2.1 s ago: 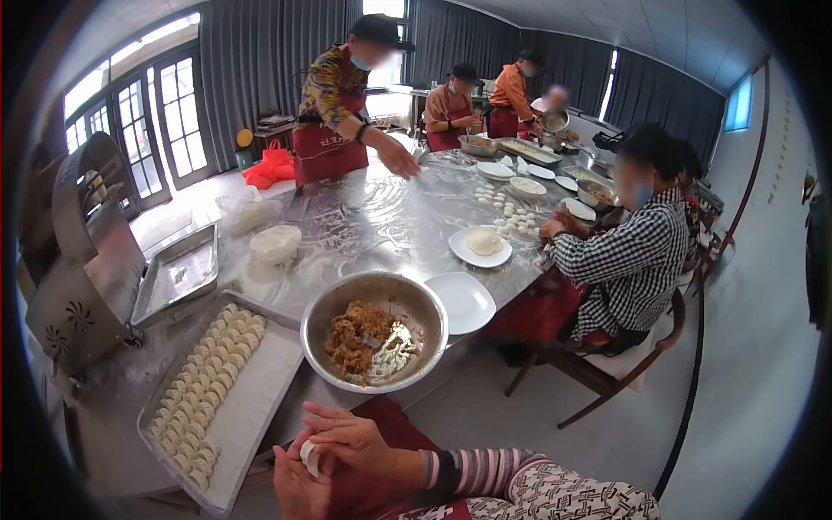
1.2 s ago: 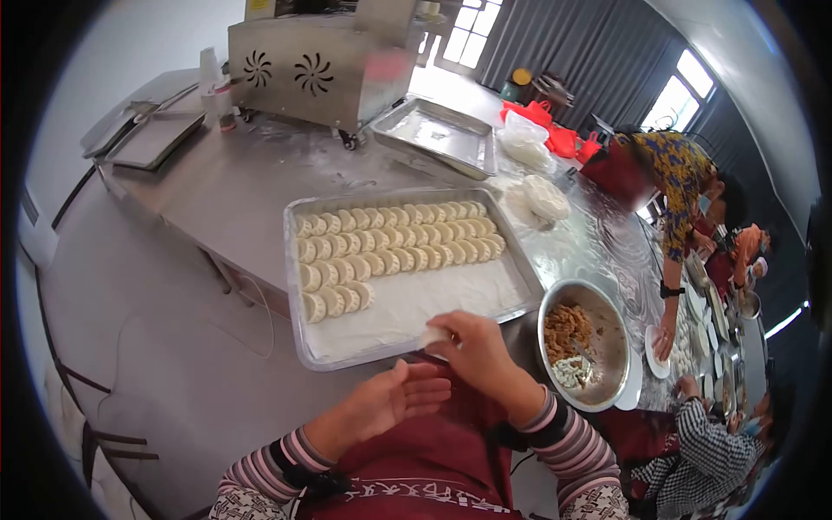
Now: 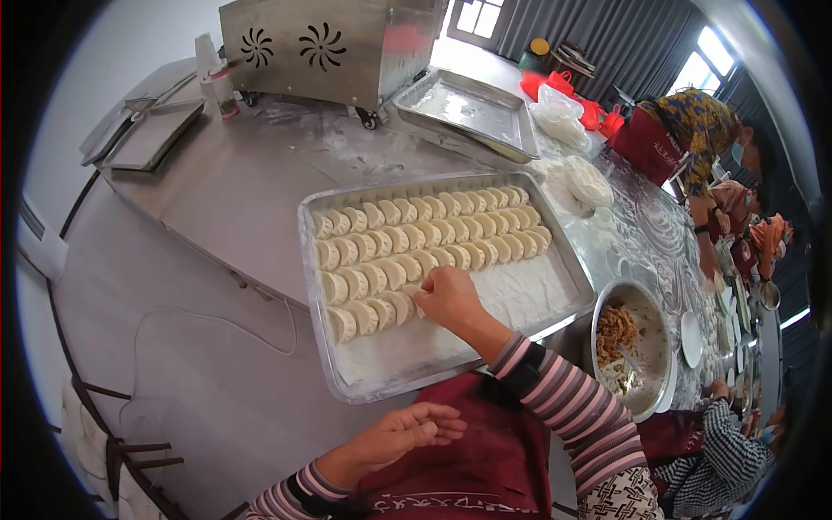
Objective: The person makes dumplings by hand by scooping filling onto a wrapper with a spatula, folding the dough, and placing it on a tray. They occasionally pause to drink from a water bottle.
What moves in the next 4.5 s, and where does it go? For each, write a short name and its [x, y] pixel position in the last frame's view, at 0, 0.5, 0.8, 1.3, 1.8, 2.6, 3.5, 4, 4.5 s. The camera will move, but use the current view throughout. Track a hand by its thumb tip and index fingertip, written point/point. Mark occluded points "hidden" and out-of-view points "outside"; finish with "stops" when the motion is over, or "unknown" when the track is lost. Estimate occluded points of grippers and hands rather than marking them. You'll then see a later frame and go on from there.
left hand: [434, 424]/[457, 414] [444, 428]/[461, 418] [511, 435]/[522, 411] outside/[637, 510] unknown
right hand: [423, 294]/[427, 294] [440, 330]/[447, 312] [486, 458]/[489, 429] [595, 458]/[601, 453] [644, 411]/[649, 412] [598, 433]/[601, 434] [561, 454]/[560, 454] [558, 456]/[557, 457] [575, 460]/[576, 459]

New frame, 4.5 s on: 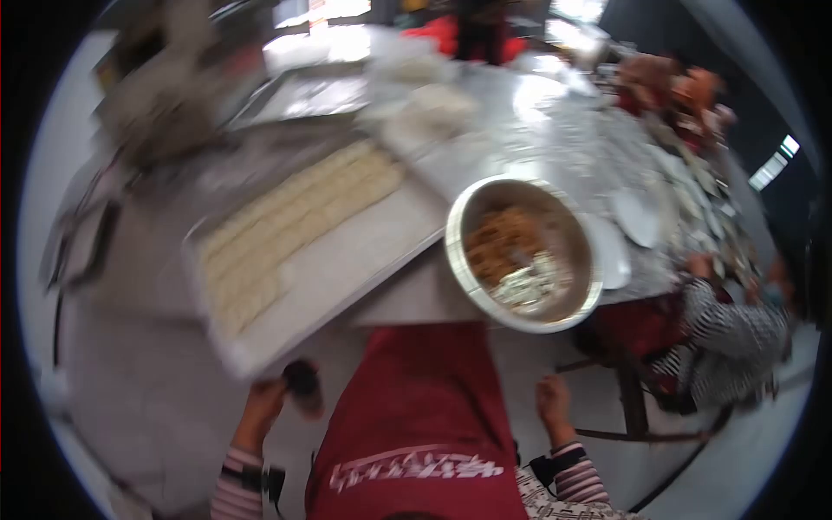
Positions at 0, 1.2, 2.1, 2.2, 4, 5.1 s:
water bottle with black flip lid: [304, 386] [376, 392] [386, 397] [388, 404] [483, 414] [553, 495]
left hand: [284, 381]/[285, 394] [347, 369]/[357, 394] [345, 370]/[354, 361] [386, 417]/[375, 384] [492, 461]/[502, 370] outside/[615, 437]
right hand: [541, 385]/[542, 384] [467, 387]/[472, 359] [417, 425]/[397, 356] [418, 435]/[399, 370] outside [531, 415]/[553, 393]

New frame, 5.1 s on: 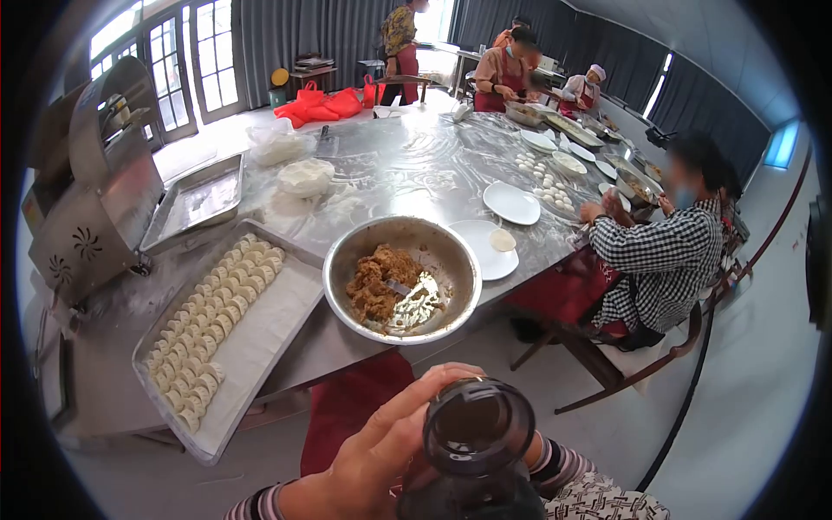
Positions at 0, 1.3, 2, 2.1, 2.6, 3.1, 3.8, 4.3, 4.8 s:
water bottle with black flip lid: [471, 474] [477, 481] [472, 480] [472, 481] [462, 480] [458, 481] [443, 481] stops
left hand: [469, 503]/[462, 401] [435, 441]/[449, 391] [419, 432]/[426, 390] [422, 434]/[427, 390] [399, 440]/[405, 397] [411, 446]/[399, 389] [372, 425]/[376, 386] [384, 435]/[374, 382] [397, 443]/[378, 384]
right hand: [437, 412]/[434, 385] [445, 439]/[448, 375] [444, 425]/[458, 367] unknown

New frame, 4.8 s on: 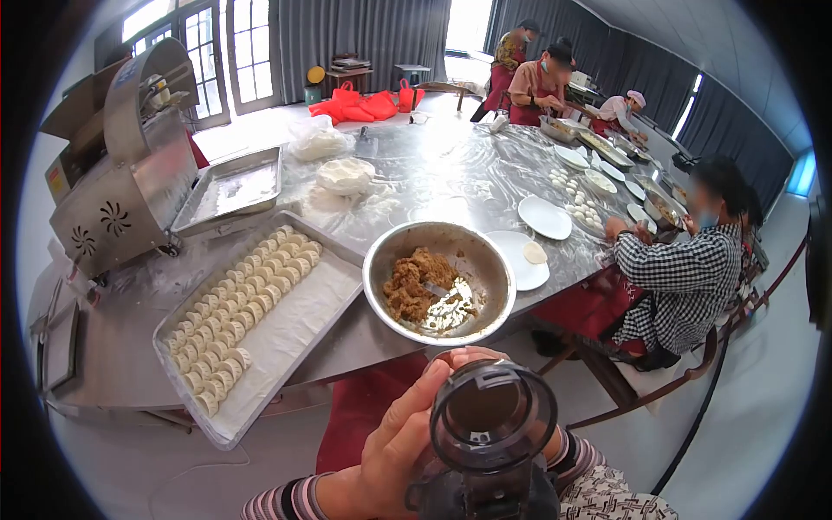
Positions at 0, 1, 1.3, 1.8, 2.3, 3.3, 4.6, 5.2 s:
water bottle with black flip lid: [481, 474] [485, 472] [487, 471] [492, 470] [500, 473] [406, 423] [341, 415] [329, 422]
right hand: [463, 407]/[465, 365] [458, 417]/[475, 364] [461, 417]/[471, 364] [473, 410]/[482, 364] [480, 415]/[490, 370] [416, 445]/[417, 370] [354, 450]/[341, 393] [348, 457]/[330, 403]

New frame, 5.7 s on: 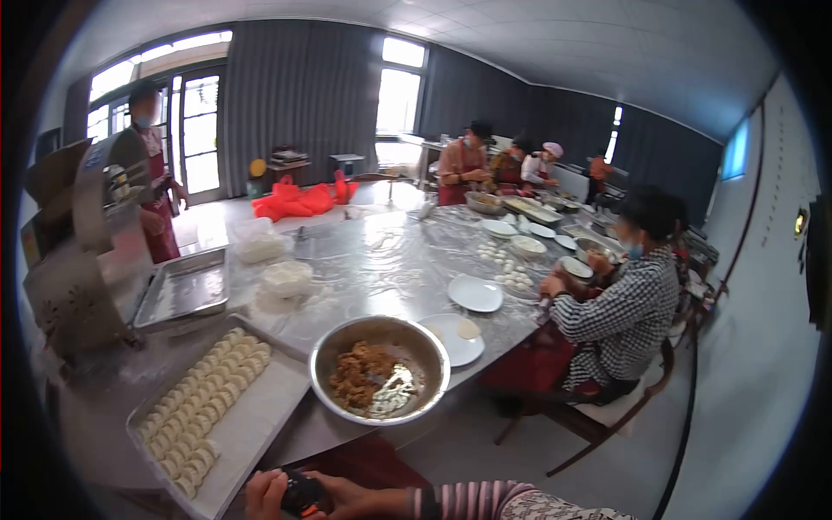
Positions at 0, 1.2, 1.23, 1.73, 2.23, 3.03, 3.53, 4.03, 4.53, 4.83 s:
water bottle with black flip lid: [304, 495] [302, 497] [302, 499] [314, 509] outside outside hidden hidden hidden hidden
left hand: [323, 514]/[282, 476] [270, 503]/[283, 478] [267, 500]/[285, 479] outside/[275, 514] outside outside [244, 504]/[248, 504] [253, 509]/[256, 510] outside outside
right hand: outside/[293, 478] outside/[295, 491] outside/[294, 492] outside/[295, 503] outside/[291, 506] [373, 481]/[361, 467] [390, 472]/[382, 460] [395, 471]/[390, 462] [400, 474]/[393, 463] [424, 469]/[419, 460]

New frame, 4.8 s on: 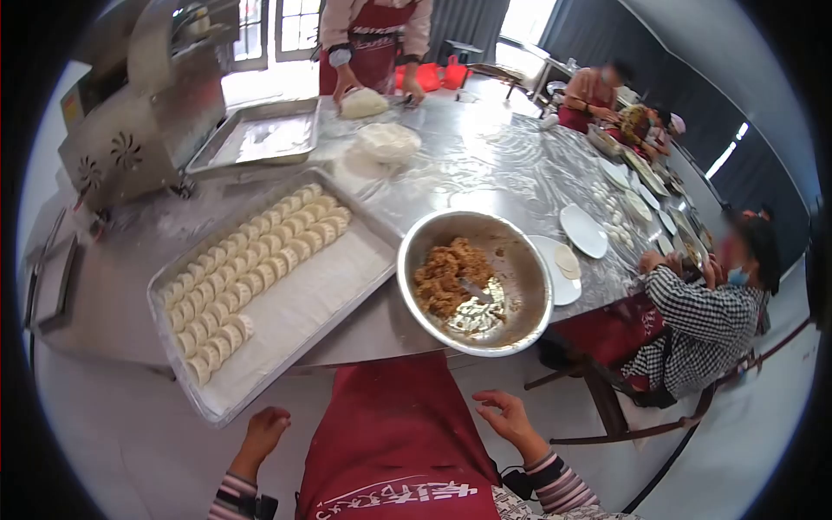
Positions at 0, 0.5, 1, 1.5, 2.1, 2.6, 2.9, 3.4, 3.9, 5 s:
round dumpling wrapper: [566, 259] [566, 259] [563, 258] [568, 258] [553, 268] [583, 339] [570, 379] [562, 384] [556, 385] [382, 372]
left hand: [285, 422]/[285, 417] [364, 405]/[373, 396] [364, 404]/[370, 397] [369, 402]/[374, 393] [433, 416]/[440, 396] outside unknown
right hand: [478, 408]/[477, 396] [546, 340]/[548, 336] [571, 261]/[584, 263] [574, 250]/[575, 247] [563, 258]/[565, 257] [599, 333]/[593, 330] [588, 370]/[583, 370] [578, 377]/[571, 376] [571, 375]/[566, 374] [495, 311]/[501, 282]

